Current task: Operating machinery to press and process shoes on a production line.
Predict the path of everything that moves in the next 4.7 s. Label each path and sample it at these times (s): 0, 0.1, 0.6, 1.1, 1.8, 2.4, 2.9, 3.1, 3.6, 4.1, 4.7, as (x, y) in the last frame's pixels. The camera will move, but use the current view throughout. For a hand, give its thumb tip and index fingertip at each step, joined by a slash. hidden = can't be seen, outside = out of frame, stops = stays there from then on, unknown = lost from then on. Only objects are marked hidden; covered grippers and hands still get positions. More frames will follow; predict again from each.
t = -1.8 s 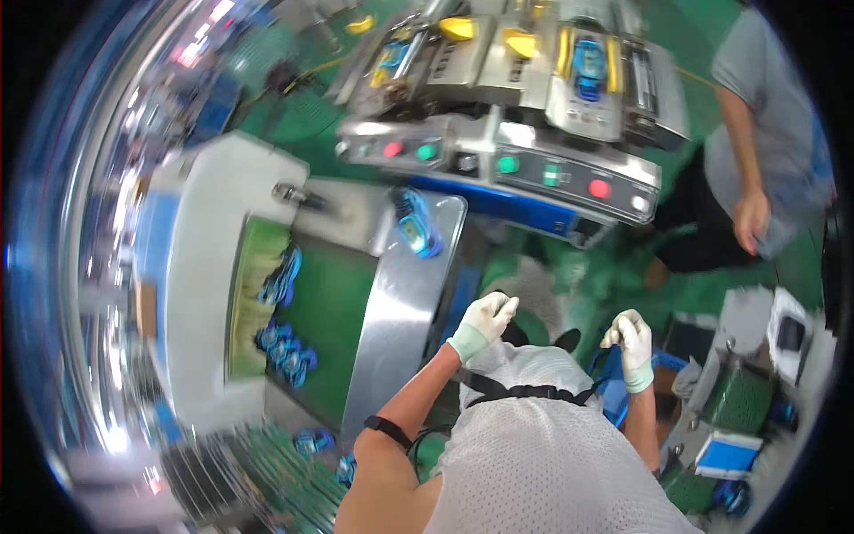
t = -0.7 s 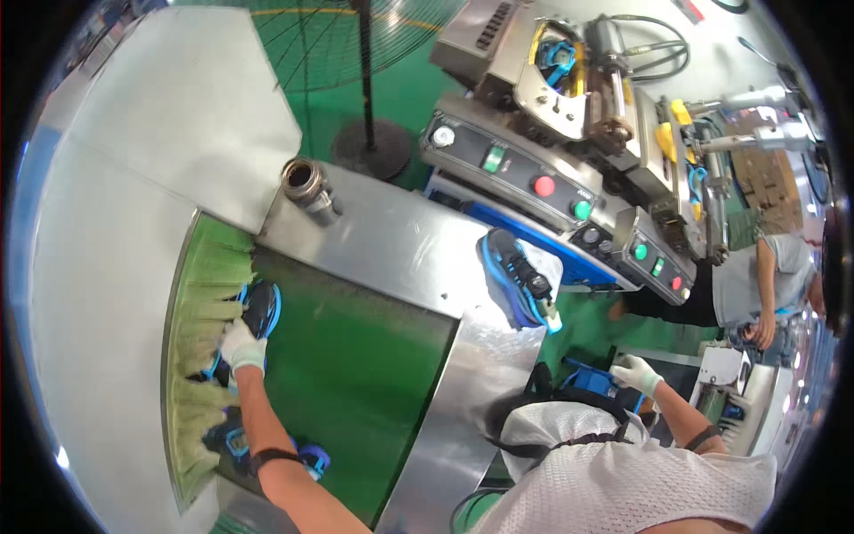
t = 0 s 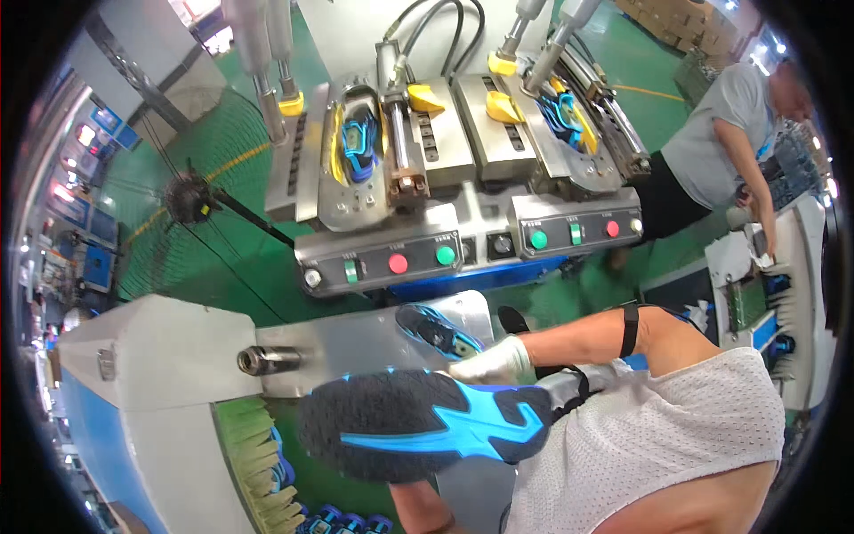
black and blue sneaker: (420, 425) (434, 400) (578, 132) (521, 140) (368, 151) (371, 150) (358, 130) stops
black and blue sneaker: (358, 144) (358, 144) (359, 146) (334, 150) (425, 404) (427, 393) (418, 382) (424, 376) (422, 366) stops
left hand: (405, 415)/(397, 400) (408, 368)/(403, 342) (362, 141)/(330, 124) (332, 155)/(296, 151) (452, 405)/(429, 422) (453, 398)/(430, 414) (455, 389)/(426, 396) (458, 389)/(425, 394) (457, 382)/(423, 384) (454, 378)/(426, 386) (455, 374)/(426, 379)
right hand: (453, 364)/(433, 385) (473, 331)/(431, 354) (632, 216)/(581, 194) (563, 188)/(540, 178) (359, 147)/(370, 137) (341, 144)/(360, 134) (453, 302)/(432, 267) (445, 356)/(440, 322) (453, 357)/(450, 329) (459, 361)/(455, 327) (445, 358)/(451, 328)

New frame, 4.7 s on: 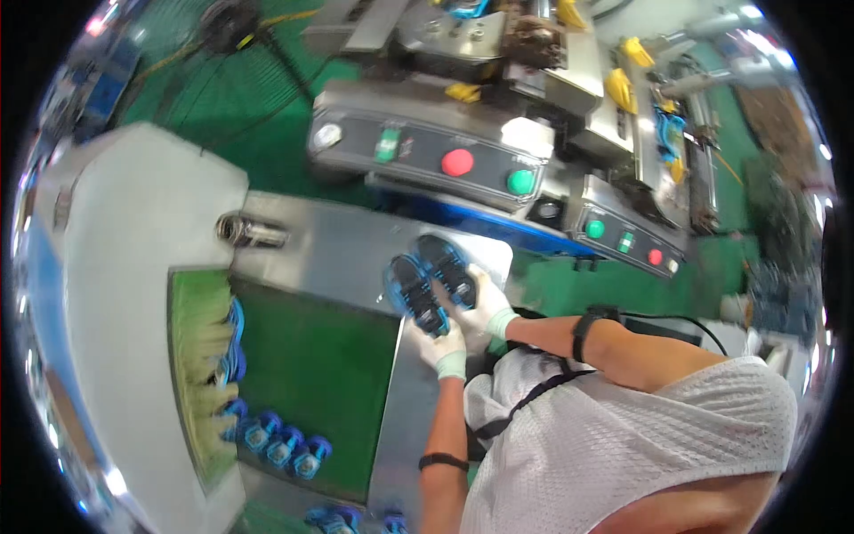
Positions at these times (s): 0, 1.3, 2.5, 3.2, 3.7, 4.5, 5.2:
black and blue sneaker: (447, 271) (658, 341) (731, 434) stops
black and blue sneaker: (416, 294) (620, 332) (749, 382) stops
black and blue sneaker: (669, 136) (669, 136) (669, 136) (669, 136) (669, 136) (649, 114) (615, 248)
black and blue sneaker: (311, 458) (311, 458) (311, 458) (311, 458) (343, 451) (722, 302) (687, 155)
left hand: (448, 317)/(415, 311) (583, 341)/(580, 321) (690, 372)/(691, 362) (338, 456)/(322, 475) (343, 444)/(340, 444) (658, 138)/(639, 104) (589, 269)/(568, 228)
right hand: (450, 299)/(465, 269) (651, 358)/(656, 337) (730, 387)/(733, 385) (594, 340)/(594, 336) (446, 411)/(434, 384) (718, 339)/(704, 314) (680, 143)/(673, 145)

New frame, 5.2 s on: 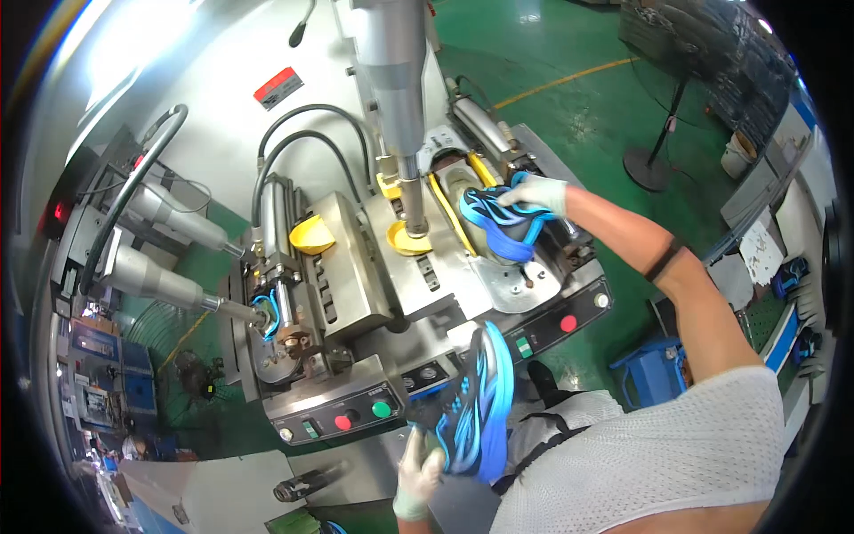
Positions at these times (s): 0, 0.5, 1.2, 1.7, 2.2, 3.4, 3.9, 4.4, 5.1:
black and blue sneaker: (267, 314) (267, 314) (267, 314) (267, 314) (267, 314) (355, 499) (431, 514) (420, 503) (426, 501)
black and blue sneaker: (474, 405) (422, 473) (425, 475) (425, 475) (425, 475) (425, 475) (425, 475) (425, 475) (440, 496)
black and blue sneaker: (504, 220) (483, 202) (477, 188) stops
black and blue sneaker: outside outside outside outside (389, 502) (291, 335) (321, 295) (271, 319) (271, 319)
left hand: (440, 451)/(420, 424) (451, 484)/(426, 490) outside outside (355, 497)/(354, 471) (381, 513)/(358, 519) (461, 508)/(448, 524) (457, 496)/(434, 508) (449, 507)/(438, 509)
right hand: (496, 209)/(499, 210) (471, 206)/(483, 203) (529, 361)/(498, 335) (539, 437)/(532, 406) (422, 484)/(409, 483) (284, 322)/(289, 324) (308, 301)/(312, 283) (423, 391)/(388, 380) (462, 496)/(464, 480)

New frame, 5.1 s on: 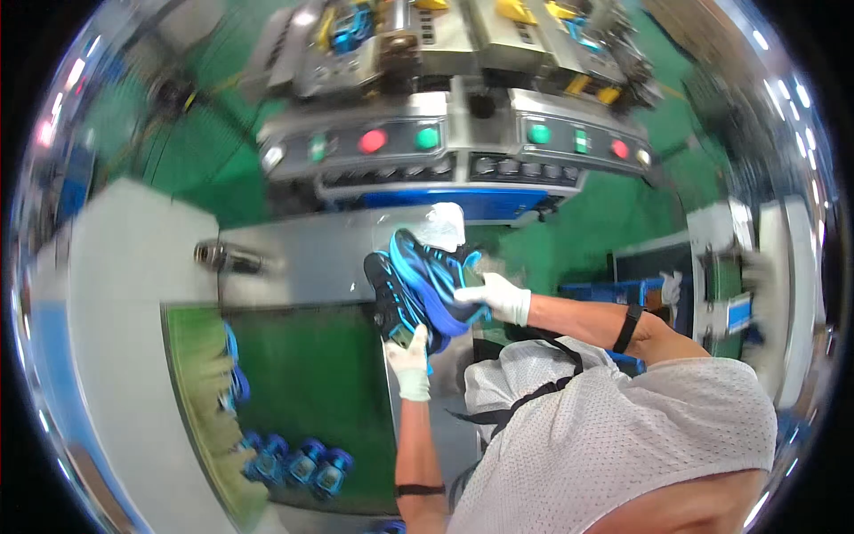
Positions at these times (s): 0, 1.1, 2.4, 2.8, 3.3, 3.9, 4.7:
black and blue sneaker: (398, 304) (742, 273) hidden (749, 263) stops
black and blue sneaker: (438, 280) (742, 340) hidden (748, 334) stops
black and blue sneaker: (579, 32) (579, 32) (579, 32) (579, 32) (579, 32) (579, 32) (538, 63)
black and blue sneaker: (331, 473) hidden (359, 442) (556, 175) (659, 158) (652, 132) (666, 169)
left hand: (416, 328)/(397, 331) (728, 281)/(734, 257) (352, 441)/(350, 441) (572, 158)/(579, 131) (582, 107)/(577, 87) (563, 112)/(544, 88) (549, 68)/(530, 49)
right hand: (457, 296)/(453, 285) (748, 322)/(753, 334) (440, 370)/(413, 338) (565, 205)/(557, 185) (688, 186)/(657, 166) (680, 160)/(649, 142) (682, 193)/(665, 186)

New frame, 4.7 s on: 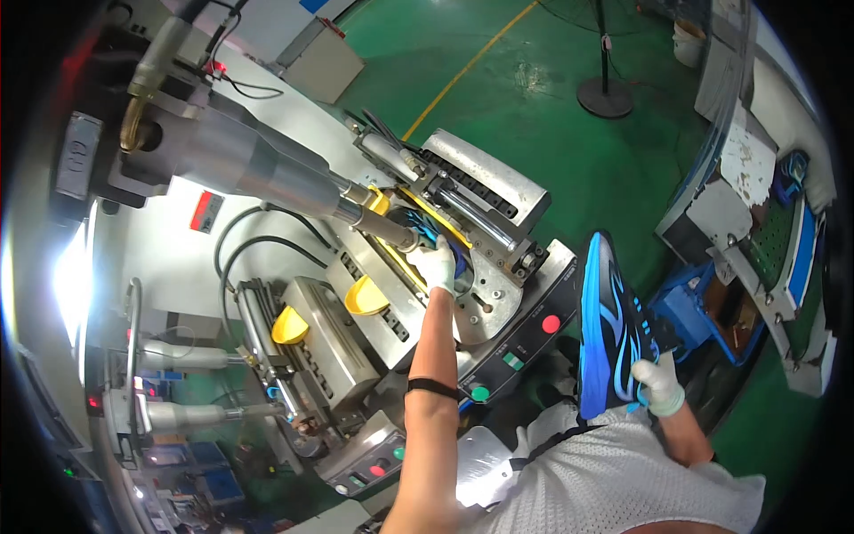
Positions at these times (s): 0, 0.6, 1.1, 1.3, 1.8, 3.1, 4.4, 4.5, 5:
black and blue sneaker: (434, 240) (453, 357) (481, 491) (473, 477) (475, 484) stops
black and blue sneaker: (276, 398) (276, 398) (276, 398) (276, 398) (276, 398) (276, 398) (324, 502) (372, 515) (474, 518)
black and blue sneaker: (614, 327) (499, 293) (424, 239) (442, 233) (412, 248) stops
black and blue sneaker: outside outside outside outside outside (459, 497) (311, 417) (314, 388) (333, 336)
left hand: (445, 235)/(415, 231) (451, 393)/(438, 370) (491, 509)/(473, 510) (501, 489)/(473, 497) (492, 495)/(471, 495) (441, 517)/(428, 506) (353, 518)/(352, 513) (404, 533)/(401, 532) (520, 508)/(508, 523)
right hand: (639, 368)/(633, 314) (533, 290)/(529, 261) (427, 238)/(436, 214) (430, 231)/(440, 200) (506, 375)/(468, 361) (439, 519)/(435, 524) (303, 401)/(305, 405) (303, 381)/(305, 381) (322, 352)/(326, 338)

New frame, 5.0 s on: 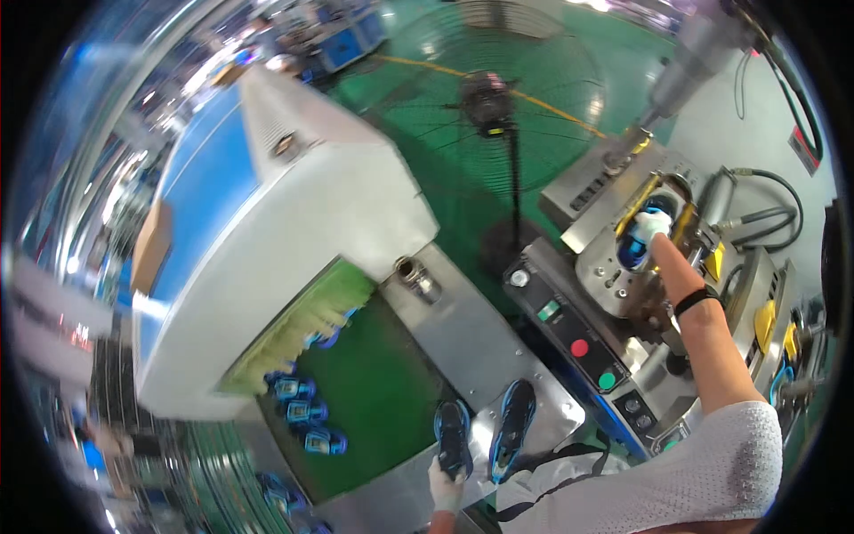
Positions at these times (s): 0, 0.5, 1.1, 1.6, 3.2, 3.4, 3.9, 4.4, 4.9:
black and blue sneaker: (512, 427) (512, 427) (503, 434) outside hidden hidden hidden hidden hidden
black and blue sneaker: (452, 437) (448, 441) (443, 437) outside hidden hidden hidden hidden hidden
left hand: (456, 471)/(430, 460) (476, 463)/(446, 447) (452, 453)/(434, 432) outside/(572, 526) outside outside outside outside (359, 481)/(341, 472)
right hand: (618, 215)/(628, 217) (579, 376)/(592, 343) (501, 445)/(520, 439) outside (546, 475)/(544, 471) (556, 411)/(549, 403) (552, 394)/(546, 392) (509, 453)/(512, 447) (563, 489)/(566, 481)

